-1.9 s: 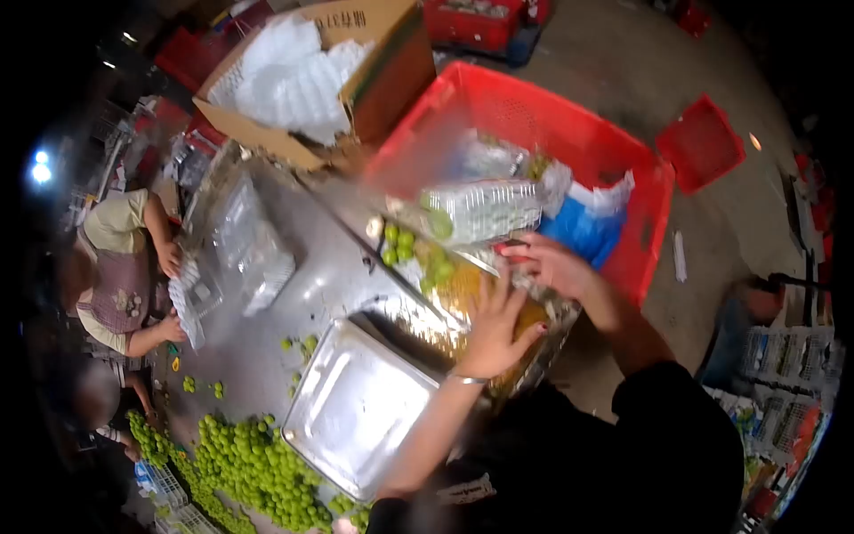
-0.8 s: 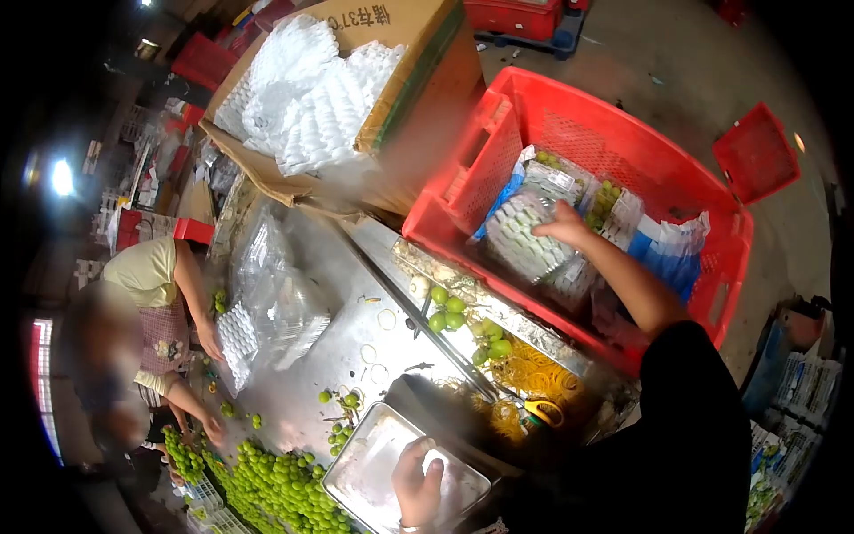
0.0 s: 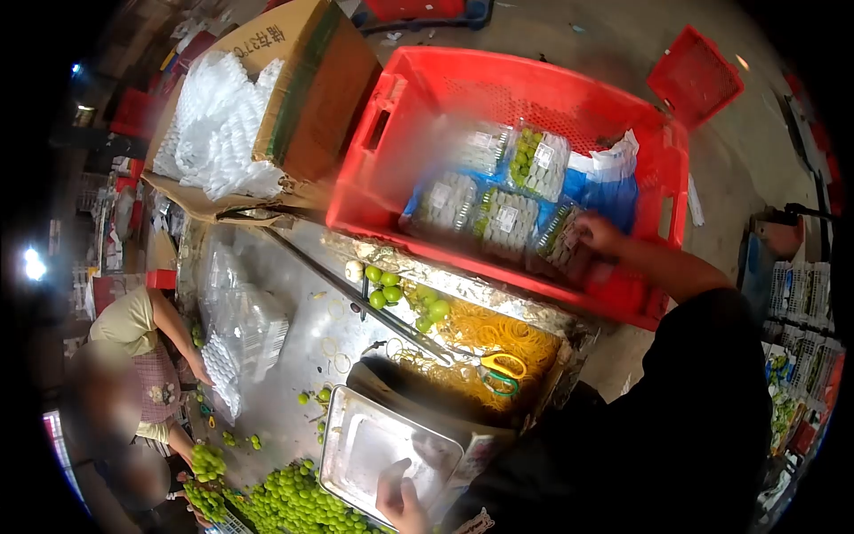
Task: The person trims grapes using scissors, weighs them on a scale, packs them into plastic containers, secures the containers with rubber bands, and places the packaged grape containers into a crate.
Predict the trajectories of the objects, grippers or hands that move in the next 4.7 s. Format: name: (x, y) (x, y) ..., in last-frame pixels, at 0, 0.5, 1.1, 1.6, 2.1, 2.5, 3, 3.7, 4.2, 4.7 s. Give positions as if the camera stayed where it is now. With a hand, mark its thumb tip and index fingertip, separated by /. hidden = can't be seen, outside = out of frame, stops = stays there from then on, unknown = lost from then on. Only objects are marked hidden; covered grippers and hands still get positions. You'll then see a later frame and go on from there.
white foam net sheet: hidden hidden hidden hidden hidden hidden hidden (255, 109) (249, 112) (238, 144)
left hand: (409, 481)/(406, 468) (402, 485)/(397, 474) (397, 469)/(398, 460) (389, 487)/(387, 477) (380, 497)/(376, 485) (284, 461)/(279, 450) (258, 377)/(255, 370) (262, 373)/(260, 370) (261, 375)/(260, 375) (258, 380)/(256, 378)
right hand: (580, 245)/(573, 227) (571, 245)/(578, 215) (578, 236)/(581, 209) (595, 232)/(592, 238) (575, 288)/(578, 283) (558, 256)/(568, 256) (228, 160)/(209, 150) (230, 129)/(227, 99) (215, 105)/(218, 90) (215, 205)/(203, 189)

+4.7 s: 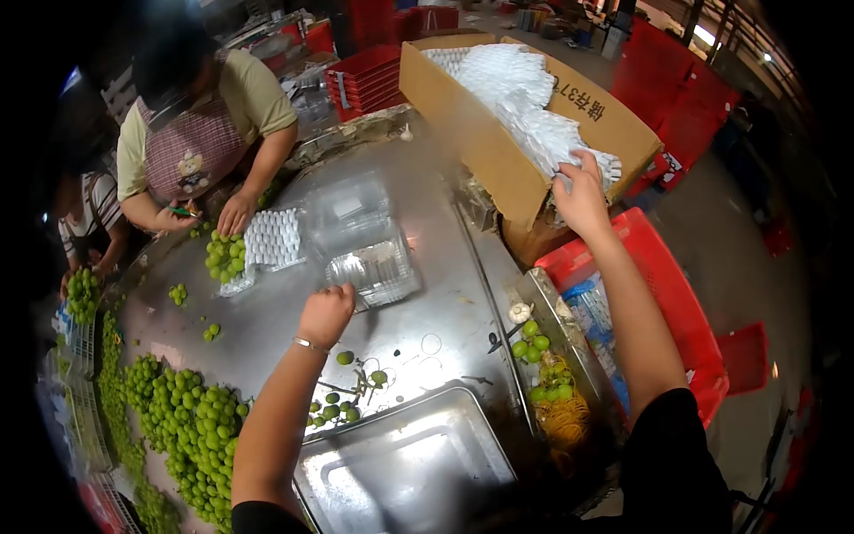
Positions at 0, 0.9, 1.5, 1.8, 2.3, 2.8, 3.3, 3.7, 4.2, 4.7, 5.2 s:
clear plastic clamshell container: (364, 267) (367, 385) (416, 493) (396, 502) stops
white foam net sheet: (576, 158) (700, 175) (611, 405) (407, 431) (386, 471) (358, 489) stops
small bunch of green grapes: hidden hidden hidden hidden hidden (219, 503) (222, 498) outside outside stops
bunch of green grapes: hidden hidden hidden hidden hidden hidden hidden hidden hidden (216, 526) outside
left hand: (342, 300)/(342, 297) (328, 446)/(337, 434) (406, 495)/(403, 485) outside outside (225, 509)/(216, 511) (230, 502)/(229, 506) outside outside (222, 521)/(205, 525) outside
right hand: (561, 172)/(566, 153) (712, 239)/(707, 220) (621, 471)/(622, 447) outside outside outside outside outside outside/(407, 519) (446, 526)/(441, 494) outside/(420, 532)

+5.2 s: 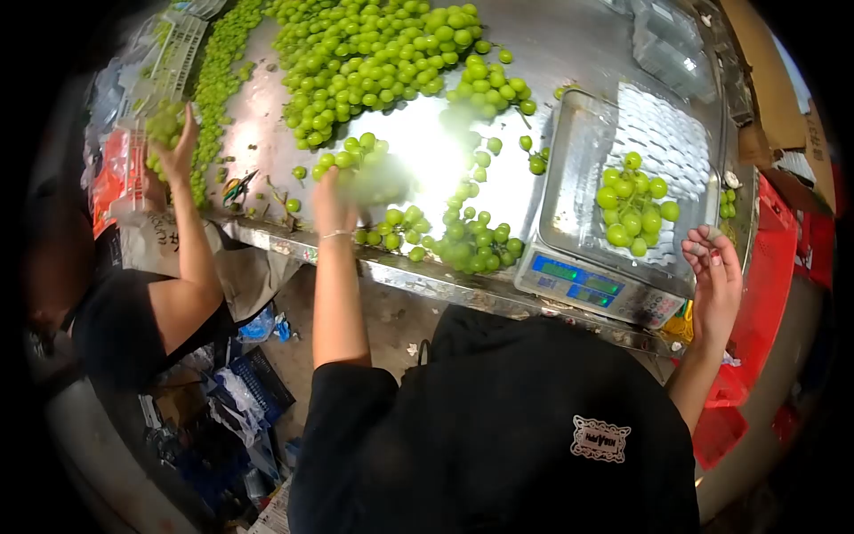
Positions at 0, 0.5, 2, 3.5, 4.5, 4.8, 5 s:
bunch of green grapes: (360, 170) (646, 250) (673, 220) (683, 233) (682, 226) stops
yellow and green scissors: (683, 320) (683, 320) (683, 320) (667, 288) (690, 357) (707, 332) (715, 324)
small sprig of green grapes: hidden hidden hidden hidden (459, 134) (430, 187) (430, 187)
left hand: (337, 165)/(347, 160) (586, 195)/(619, 181) (592, 203)/(587, 199) (684, 207)/(693, 191) (464, 134)/(486, 134) (390, 188)/(387, 191) (477, 177)/(475, 162)
right hand: (714, 250)/(704, 230) (694, 277)/(673, 200) (700, 218)/(708, 199) (698, 281)/(663, 280) (710, 352)/(688, 340) (729, 326)/(704, 317) (745, 322)/(715, 302)

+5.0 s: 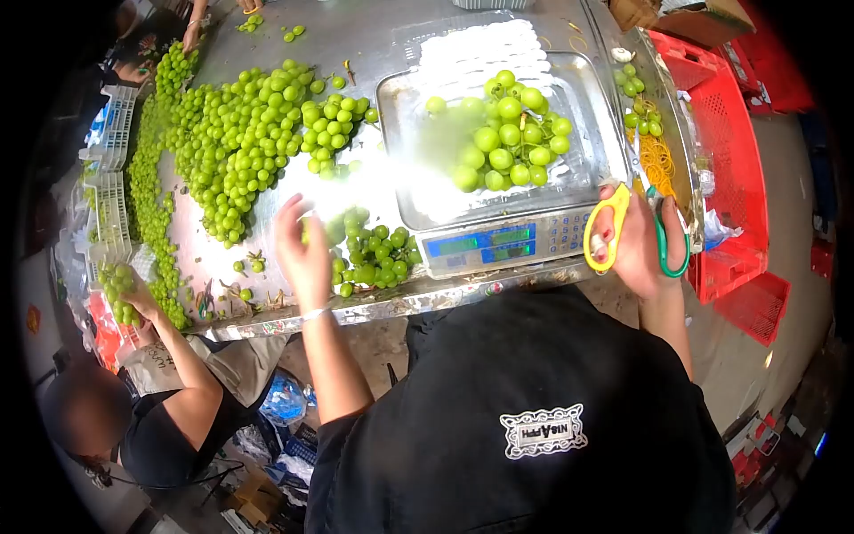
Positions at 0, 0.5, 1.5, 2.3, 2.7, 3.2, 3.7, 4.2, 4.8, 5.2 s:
clear plastic clamshell container: (496, 144) (496, 144) (499, 149) (511, 144) (503, 123) (502, 144) (497, 167) (480, 163) (507, 205) (540, 194)
white foam net sheet: (483, 60) (483, 60) (496, 60) (509, 44) (499, 85) (503, 135) (495, 161) (482, 158) (506, 205) (538, 197)
small bunch of green grapes: (456, 144) (456, 144) (456, 144) (456, 144) (456, 144) (457, 149) (448, 156) (434, 154) hidden hidden
bunch of green grapes: (518, 133) (518, 133) (518, 133) (518, 133) (518, 133) (522, 150) (517, 173) (500, 178) hidden hidden
yellow and green scissors: (636, 214) (645, 144) hidden (640, 169) stops
white printed label: hidden hidden hidden hidden (460, 41) (460, 41) (460, 41) outside (503, 192) (545, 183)
left hand: (319, 214)/(314, 203) (463, 137)/(446, 91) (388, 145)/(406, 132) (439, 32)/(358, 8) (427, 176)/(421, 107) (438, 216)/(436, 205) (410, 205)/(415, 188) (389, 137)/(396, 133) (436, 155)/(449, 144) (477, 146)/(485, 134)
right hand: (667, 192)/(610, 192) (642, 114)/(645, 98) (536, 28)/(525, 19) (552, 20)/(571, 19) (593, 111)/(582, 73) (589, 189)/(587, 193) (600, 203)/(601, 218) (504, 0)/(506, 5) (641, 196)/(631, 201) (678, 175)/(676, 175)

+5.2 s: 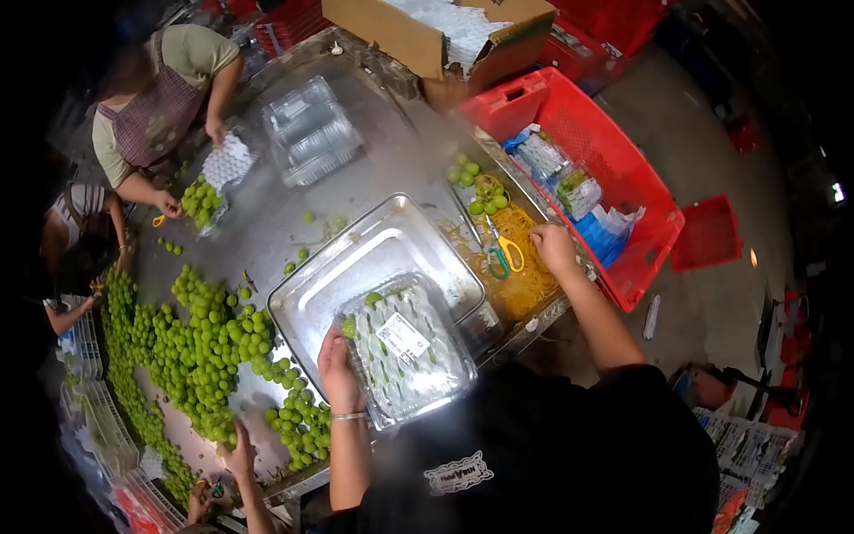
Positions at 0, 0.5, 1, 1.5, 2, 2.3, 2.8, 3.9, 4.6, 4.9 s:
clear plastic clamshell container: (404, 347) (375, 312) (398, 300) (630, 200) (602, 214) hidden hidden hidden hidden hidden
white foam net sheet: (404, 350) (370, 295) (398, 295) (632, 197) (603, 211) hidden hidden hidden hidden hidden
white printed label: (402, 339) (401, 321) (401, 301) hidden hidden hidden hidden hidden hidden hidden
clear clamshell with grapes and foam net: (204, 204) (204, 204) (204, 204) (226, 241) (228, 248) (327, 304) (343, 339) stops
left hand: (341, 338)/(346, 321) (312, 324)/(333, 341) (373, 363)/(365, 349) (231, 255)/(226, 264) (236, 273)/(243, 275) (372, 356)/(377, 350) (262, 466)/(264, 453) (288, 401)/(278, 399) (281, 447)/(281, 437) (300, 402)/(288, 402)
right hand: (536, 233)/(536, 233) (437, 286)/(440, 292) (440, 307)/(432, 242) (635, 208)/(643, 203) (601, 210)/(598, 211) (583, 188)/(581, 185) (460, 242)/(448, 234) (519, 248)/(515, 233) (497, 264)/(495, 245) (506, 258)/(503, 240)

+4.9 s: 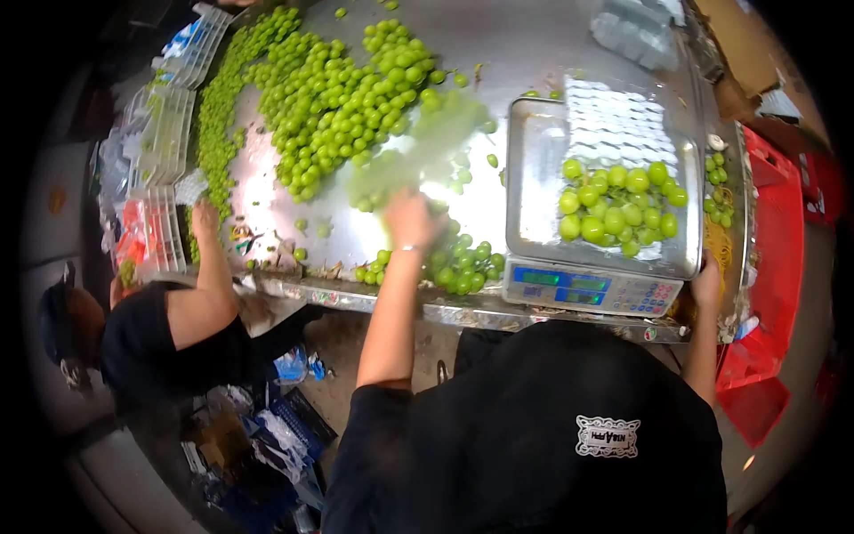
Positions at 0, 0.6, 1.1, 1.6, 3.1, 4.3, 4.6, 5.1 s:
clear clamshell with grapes and foam net: (618, 207) (650, 201) (629, 199) (615, 217) (652, 260) (643, 258) (677, 230) (758, 220)
left hand: (443, 217)/(428, 207) (621, 195)/(624, 176) (557, 240)/(549, 207) (537, 231)/(545, 221) (672, 219)/(667, 204) (587, 184)/(574, 194) (639, 259)/(615, 212) (648, 98)/(644, 86)
right hand: (700, 262)/(707, 247) (723, 166)/(720, 150) (695, 246)/(692, 232) (678, 294)/(671, 297) (716, 247)/(719, 245) (700, 232)/(700, 238) (704, 268)/(706, 226) (765, 244)/(757, 233)

